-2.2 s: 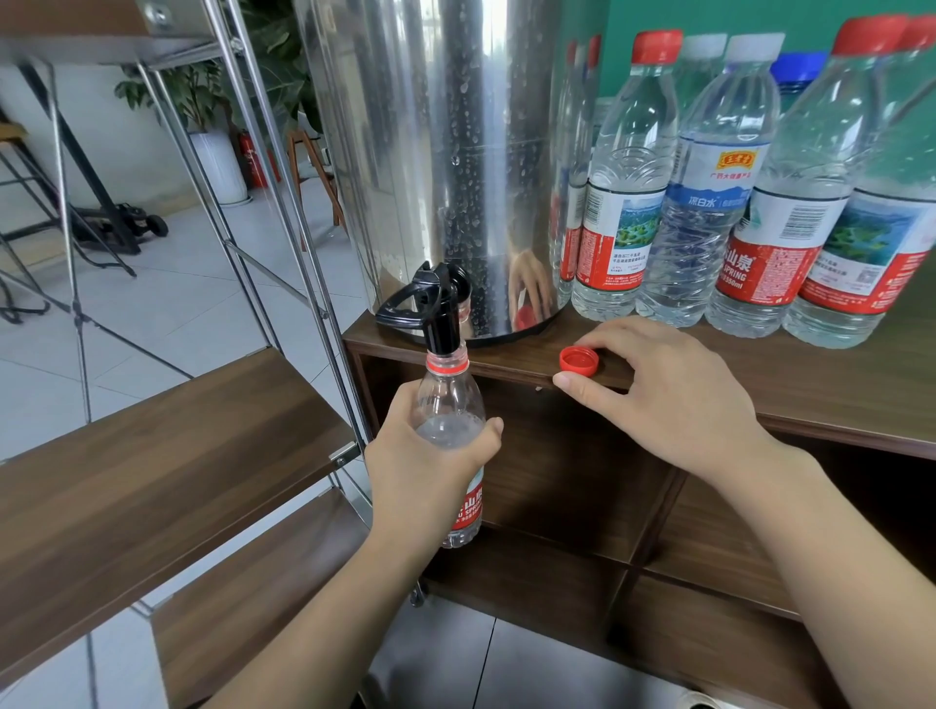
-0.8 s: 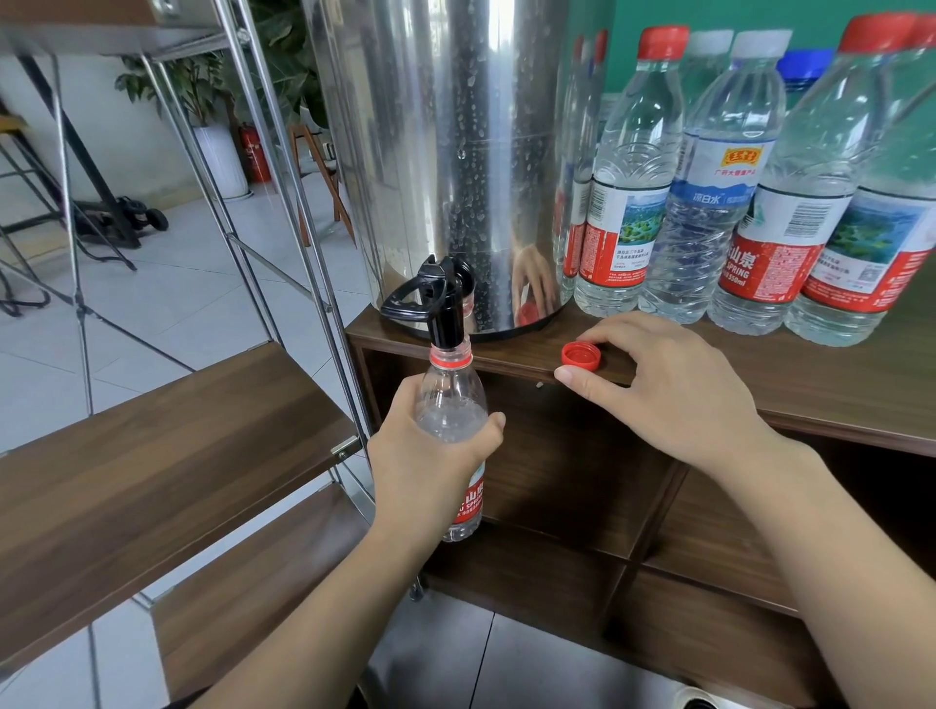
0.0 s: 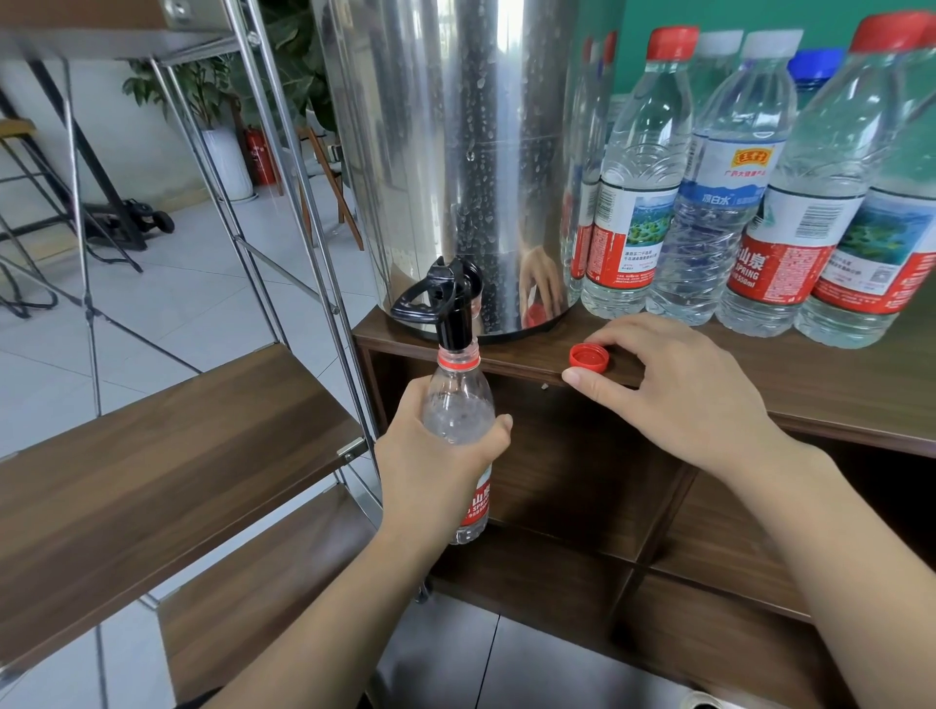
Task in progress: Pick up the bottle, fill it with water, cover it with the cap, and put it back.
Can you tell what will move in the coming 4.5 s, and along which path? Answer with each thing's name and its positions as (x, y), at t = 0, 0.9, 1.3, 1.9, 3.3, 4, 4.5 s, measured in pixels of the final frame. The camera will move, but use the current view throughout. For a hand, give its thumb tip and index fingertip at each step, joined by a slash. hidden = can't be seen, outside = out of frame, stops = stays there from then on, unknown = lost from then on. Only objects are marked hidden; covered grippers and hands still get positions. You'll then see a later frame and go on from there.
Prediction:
right hand: (573, 369)/(586, 348) (574, 368)/(584, 350) (572, 368)/(581, 348) (572, 369)/(584, 348) (438, 318)/(437, 284) (435, 313)/(436, 286) (438, 309)/(438, 291)

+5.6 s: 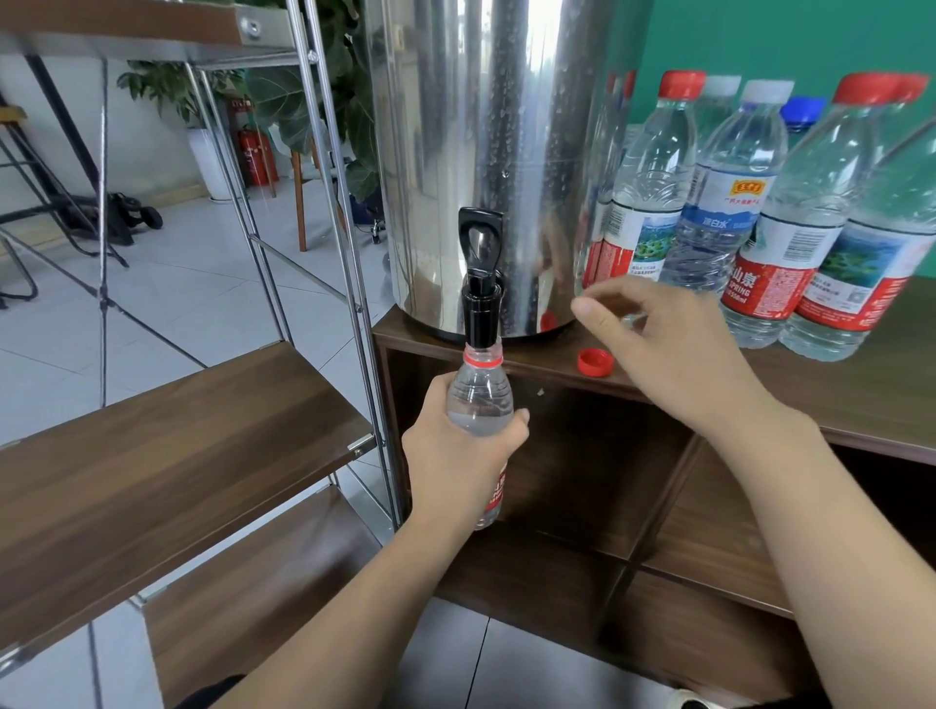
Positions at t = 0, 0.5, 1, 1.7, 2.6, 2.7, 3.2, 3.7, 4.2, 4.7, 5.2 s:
red-label clear water bottle: (481, 430) (485, 448) (506, 495) (540, 543) (664, 568) (680, 567) outside outside outside outside outside
red bottle cap: (594, 361) (582, 361) (532, 392) (569, 443) (692, 449) (705, 445) outside outside outside outside outside
left hand: (527, 412)/(485, 386) (527, 427)/(486, 403) (551, 478)/(507, 430) (585, 523)/(544, 471) (682, 530)/(635, 485) (689, 523)/(646, 481) outside/(935, 245) outside outside (864, 386)/(798, 366) (871, 393)/(789, 385)
right hand: (578, 301)/(579, 299) (567, 382)/(568, 341) (525, 421)/(513, 358) (560, 459)/(535, 418) (658, 438)/(689, 446) (709, 434)/(717, 436) (923, 422)/(900, 413) outside outside outside (892, 310)/(894, 301)

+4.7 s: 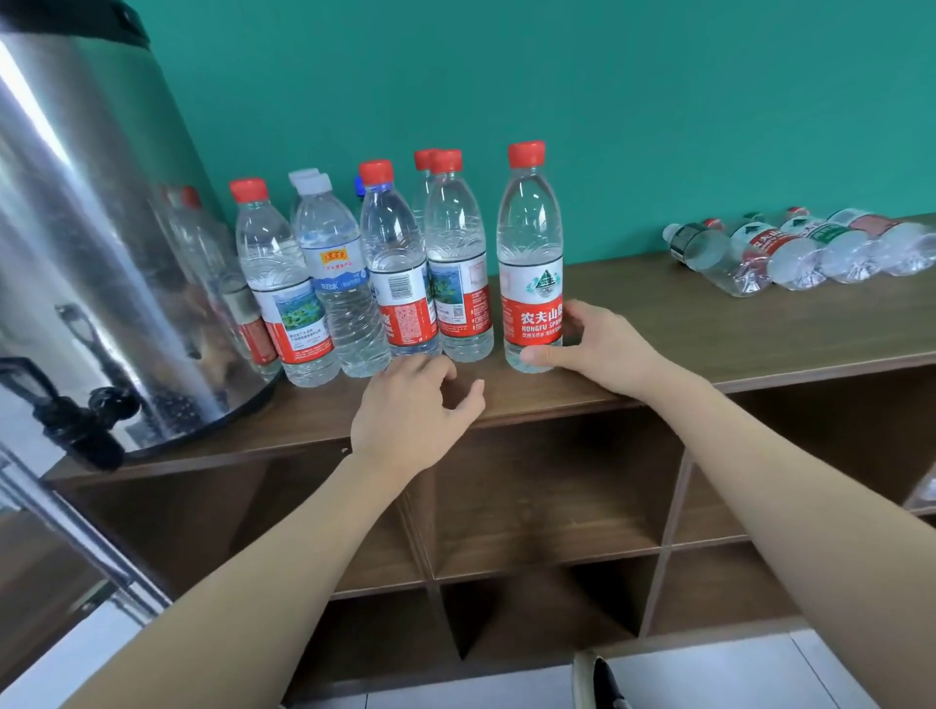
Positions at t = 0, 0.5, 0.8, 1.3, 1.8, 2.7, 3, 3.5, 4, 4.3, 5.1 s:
red-label clear water bottle: (531, 266) (497, 242) stops
red bottle cap: (526, 153) (489, 148) (489, 149) (489, 149) (489, 149) (489, 149) (489, 149) (489, 149) (489, 149) (489, 149) hidden
black-label clear bottle: (712, 257) (712, 257) (712, 257) (712, 257) (714, 254) (555, 351) (541, 341) (453, 412) (298, 534) (263, 533) (236, 543)
white bottle cap: (673, 232) (673, 232) (673, 232) (673, 232) (675, 232) (550, 289) (560, 297) (519, 332) (325, 420) (289, 451) (263, 476)
left hand: (476, 379)/(447, 374) (476, 384)/(445, 392) (474, 386)/(443, 395) (584, 364)/(563, 354) (601, 359)/(577, 346) (539, 326)/(533, 310) (565, 370)/(549, 327) (440, 498)/(425, 415) (315, 524)/(269, 454) (271, 539)/(223, 465) (239, 555)/(211, 477)
right hand: (520, 353)/(538, 311) (509, 308)/(522, 297) (514, 312)/(522, 300) (635, 309)/(644, 306) (713, 273)/(727, 254) (600, 352)/(586, 344) (610, 356)/(602, 351) (497, 326)/(503, 318) (270, 445)/(287, 433) (227, 447)/(277, 463) (221, 468)/(254, 479)

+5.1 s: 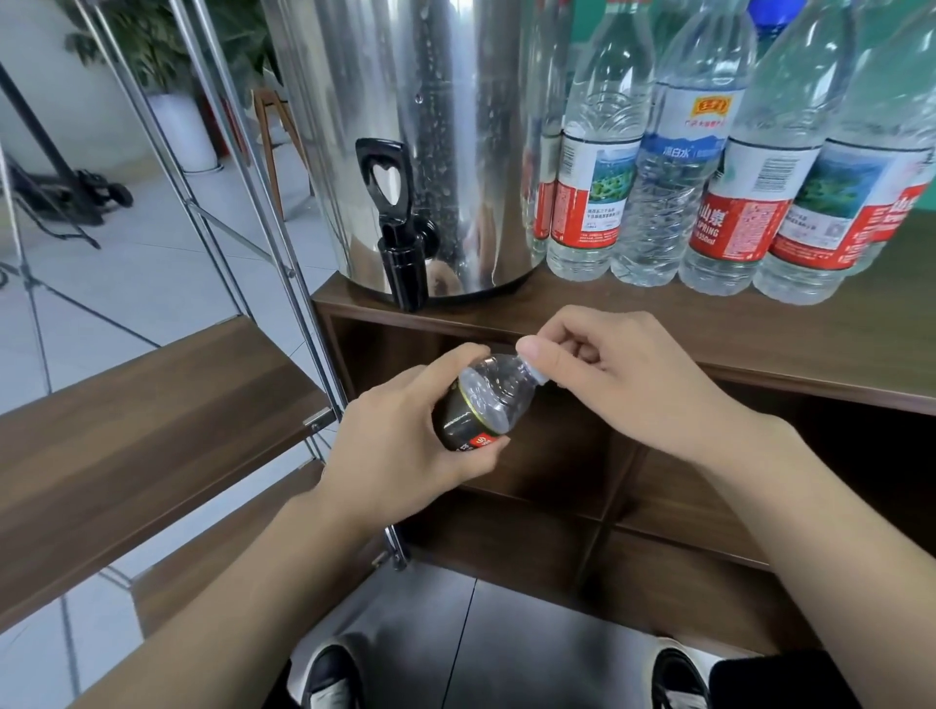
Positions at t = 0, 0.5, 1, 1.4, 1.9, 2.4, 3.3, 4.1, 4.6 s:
black-label clear bottle: (462, 421) (454, 447) (426, 435) (410, 423) (401, 418) (397, 414) (420, 420) (421, 408) (426, 406)
white bottle cap: (535, 367) (538, 348) (553, 319) stops
black tap lever: (385, 175) (385, 175) (385, 175) (385, 175) (390, 180) (373, 198) (366, 254) stops
left hand: (508, 443)/(488, 350) (505, 459)/(493, 380) (478, 421)/(430, 382) (466, 405)/(417, 366) (464, 388)/(416, 354) (463, 376)/(413, 346) (476, 365)/(423, 338) stops
right hand: (525, 345)/(537, 368) (544, 366)/(522, 339) (544, 331)/(562, 302) (526, 305)/(540, 269) (377, 181)/(381, 158) (358, 188)/(375, 183) (545, 300)/(553, 278) (533, 316)/(549, 311) (533, 317)/(549, 312)

